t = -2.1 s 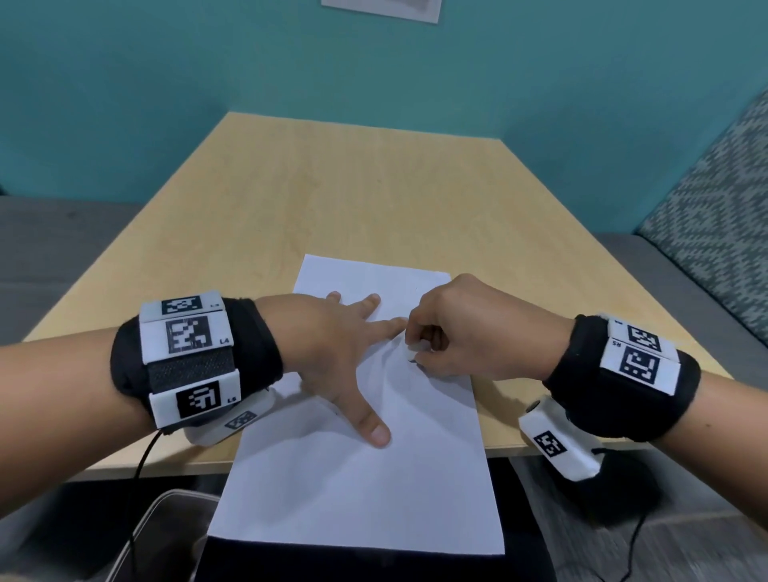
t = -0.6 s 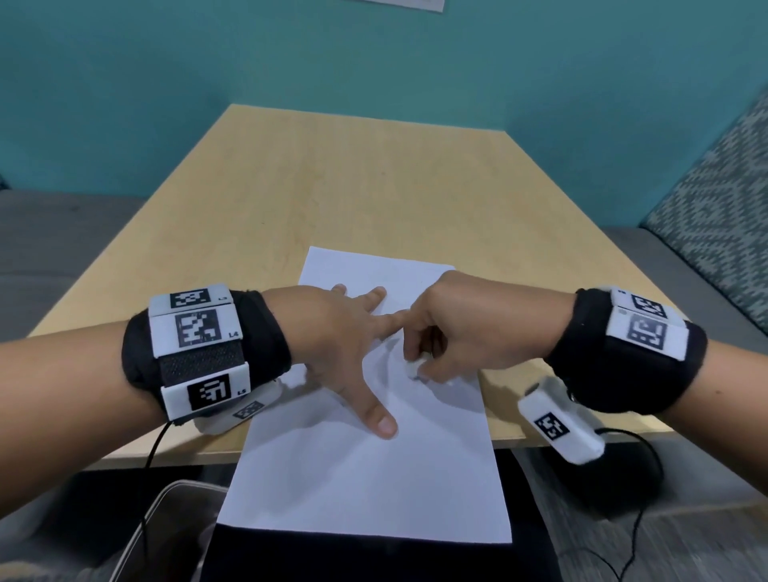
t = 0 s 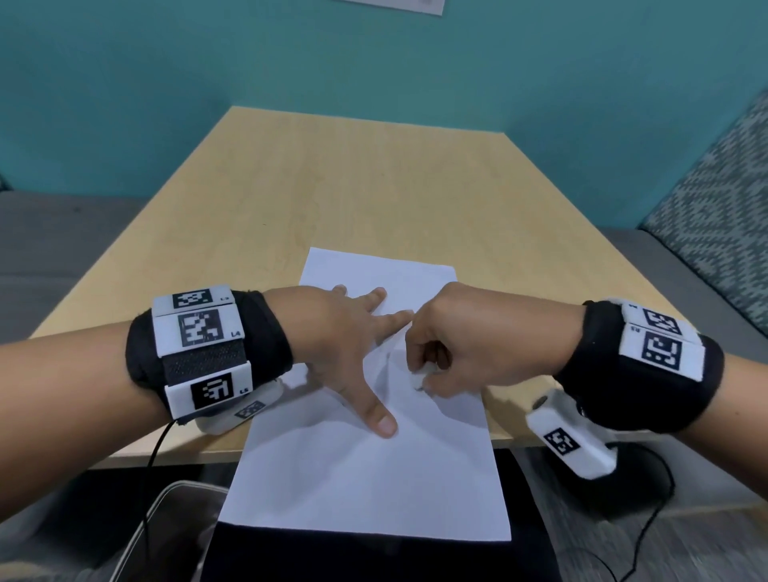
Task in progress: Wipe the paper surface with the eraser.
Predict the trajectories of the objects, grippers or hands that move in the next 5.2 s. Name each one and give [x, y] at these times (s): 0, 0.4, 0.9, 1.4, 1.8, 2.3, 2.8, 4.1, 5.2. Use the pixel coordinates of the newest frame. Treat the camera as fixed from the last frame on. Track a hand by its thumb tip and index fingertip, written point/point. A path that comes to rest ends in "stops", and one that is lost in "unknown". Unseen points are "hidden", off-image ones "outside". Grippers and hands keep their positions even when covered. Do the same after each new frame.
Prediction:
white paper sheet: [372, 391] [376, 389] [377, 393] [377, 391] [395, 404] [402, 397] [403, 399] [365, 403] [363, 400]
small white eraser: [420, 378] [450, 368] [433, 346] [428, 384] [469, 408] [447, 341] [442, 351] [462, 384] [428, 342]
left hand: [389, 437]/[413, 316] [397, 437]/[410, 300] [369, 433]/[392, 305] [372, 433]/[405, 312] [396, 398]/[360, 325] [410, 414]/[404, 308] [414, 416]/[405, 302] [400, 430]/[403, 308] [395, 434]/[406, 308]
right hand: [424, 378]/[416, 369] [455, 377]/[439, 368] [438, 353]/[432, 345] [432, 388]/[430, 384] [470, 411]/[466, 402] [449, 342]/[446, 341] [451, 347]/[457, 357] [468, 395]/[458, 384] [432, 347]/[427, 345]

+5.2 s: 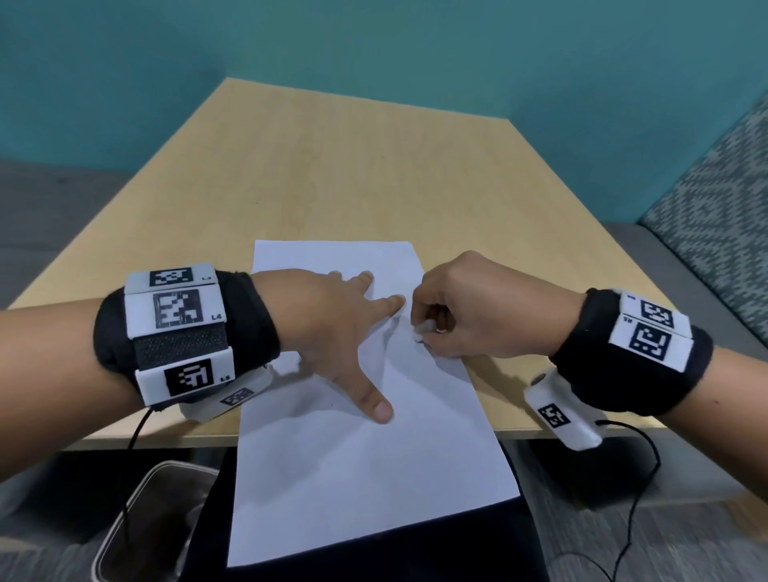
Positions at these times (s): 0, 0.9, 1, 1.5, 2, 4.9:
white paper sheet: [354, 386] [347, 379] [346, 380] [346, 379] [342, 373] hidden
small white eraser: [422, 330] [428, 349] [429, 340] [434, 339] [443, 358] [443, 425]
left hand: [386, 423]/[401, 295] [400, 428]/[417, 296] [401, 427]/[415, 296] [401, 428]/[416, 296] [395, 409]/[409, 282] unknown
right hand: [426, 335]/[422, 333] [433, 349]/[422, 341] [431, 344]/[427, 334] [434, 341]/[430, 332] [446, 361]/[439, 351] [452, 437]/[441, 427]

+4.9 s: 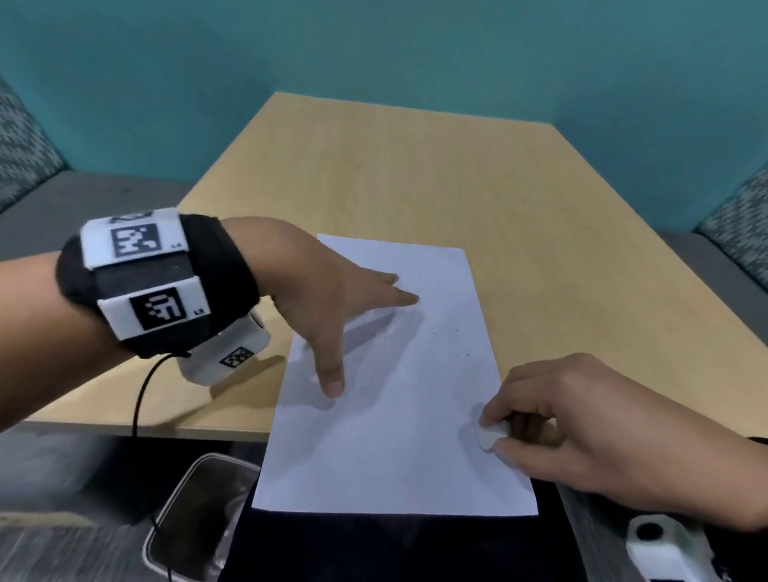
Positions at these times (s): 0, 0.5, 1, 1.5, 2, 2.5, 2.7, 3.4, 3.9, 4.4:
small white eraser: [491, 436] [490, 378] [475, 361] [469, 358] [478, 355] [482, 368] [454, 309] [448, 323] [411, 332] [421, 366]
right hand: [501, 449]/[489, 438] [499, 385]/[488, 371] [484, 363]/[475, 361] [478, 355]/[473, 353] [478, 361]/[471, 350] [487, 378]/[476, 366] [461, 311]/[454, 306] [449, 324]/[443, 315] [412, 336]/[407, 327] [425, 364]/[417, 357]

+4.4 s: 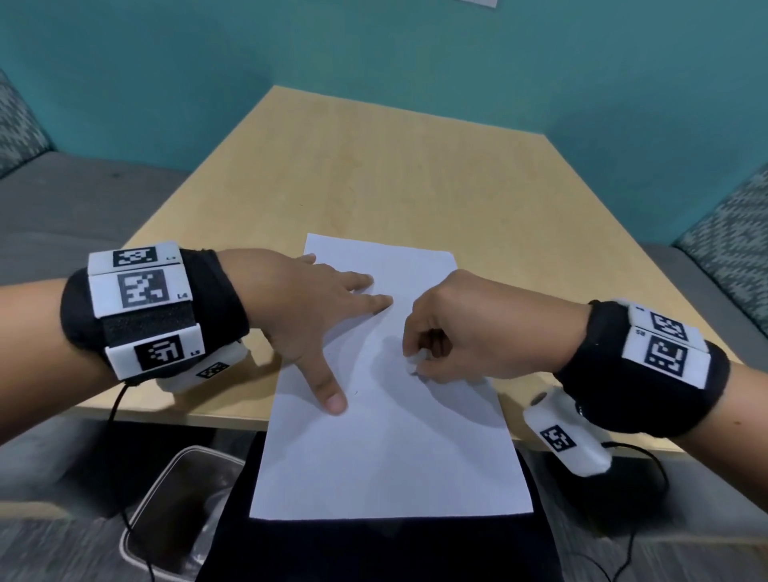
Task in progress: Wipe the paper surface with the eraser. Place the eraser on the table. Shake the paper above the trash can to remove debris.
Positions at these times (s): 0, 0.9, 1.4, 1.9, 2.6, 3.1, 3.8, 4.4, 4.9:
white paper sheet: [386, 372] [384, 370] [373, 368] [375, 368] [389, 356] [419, 362] [170, 447] outside [200, 484]
small white eraser: [414, 361] [549, 348] [563, 355] [563, 355] [563, 355] [563, 355] [563, 355] hidden hidden
left hand: [341, 409]/[387, 292] [383, 253]/[399, 223] [387, 266]/[396, 229] [385, 280]/[384, 234] [352, 229]/[364, 225] [305, 259]/[304, 253] outside outside [13, 556]/[36, 509]
right hand: [418, 360]/[410, 353] [547, 345]/[551, 344] [484, 571]/[453, 454] [458, 527]/[434, 478] [514, 467]/[494, 460] [579, 406]/[598, 362] [366, 440]/[370, 364] outside [269, 481]/[255, 459]

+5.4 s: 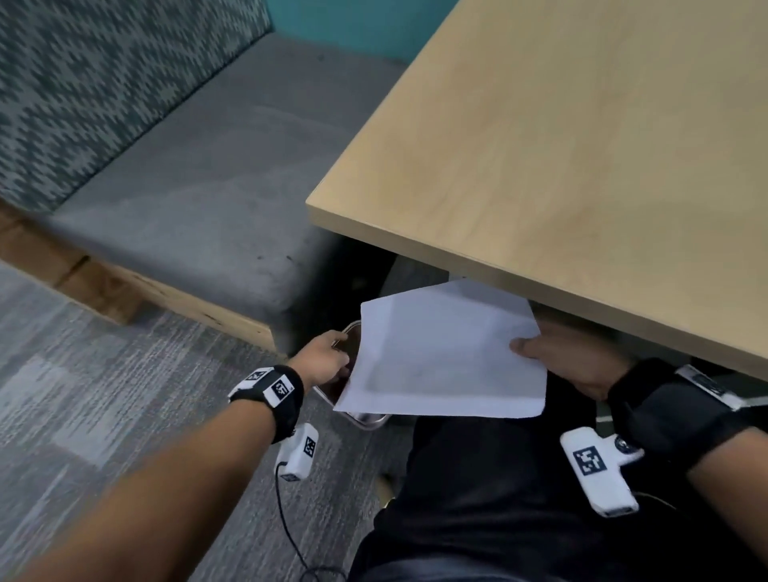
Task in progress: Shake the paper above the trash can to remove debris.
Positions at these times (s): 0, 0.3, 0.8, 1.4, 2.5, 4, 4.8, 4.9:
white paper sheet: [444, 354] [416, 359] [416, 349] [417, 352] [414, 345] [412, 333] [305, 349] [299, 354]
left hand: [342, 362]/[348, 344] [364, 364]/[358, 344] [412, 359]/[400, 339] [337, 340]/[339, 344] [350, 320]/[331, 316] [326, 342]/[335, 354] [270, 349]/[270, 325] [258, 356]/[260, 332]
right hand: [506, 340]/[498, 324] [471, 342]/[462, 353] [453, 329]/[429, 326] [464, 336]/[450, 333] [469, 326]/[453, 312] [471, 315]/[464, 322] [386, 312]/[391, 310] [353, 318]/[356, 314]

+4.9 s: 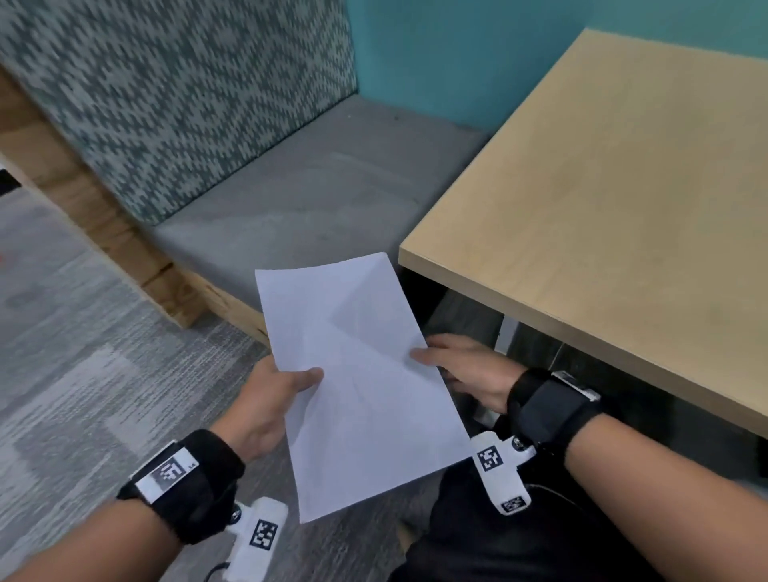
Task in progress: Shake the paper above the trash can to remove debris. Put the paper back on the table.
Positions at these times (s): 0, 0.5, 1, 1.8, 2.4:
white paper sheet: [356, 378] [276, 355] [410, 196] outside outside
left hand: [320, 374]/[324, 352] [234, 393]/[243, 372] [323, 221]/[312, 178] outside [753, 344]/[727, 268]
right hand: [413, 353]/[413, 350] [331, 331]/[349, 340] [529, 190]/[507, 199] outside outside

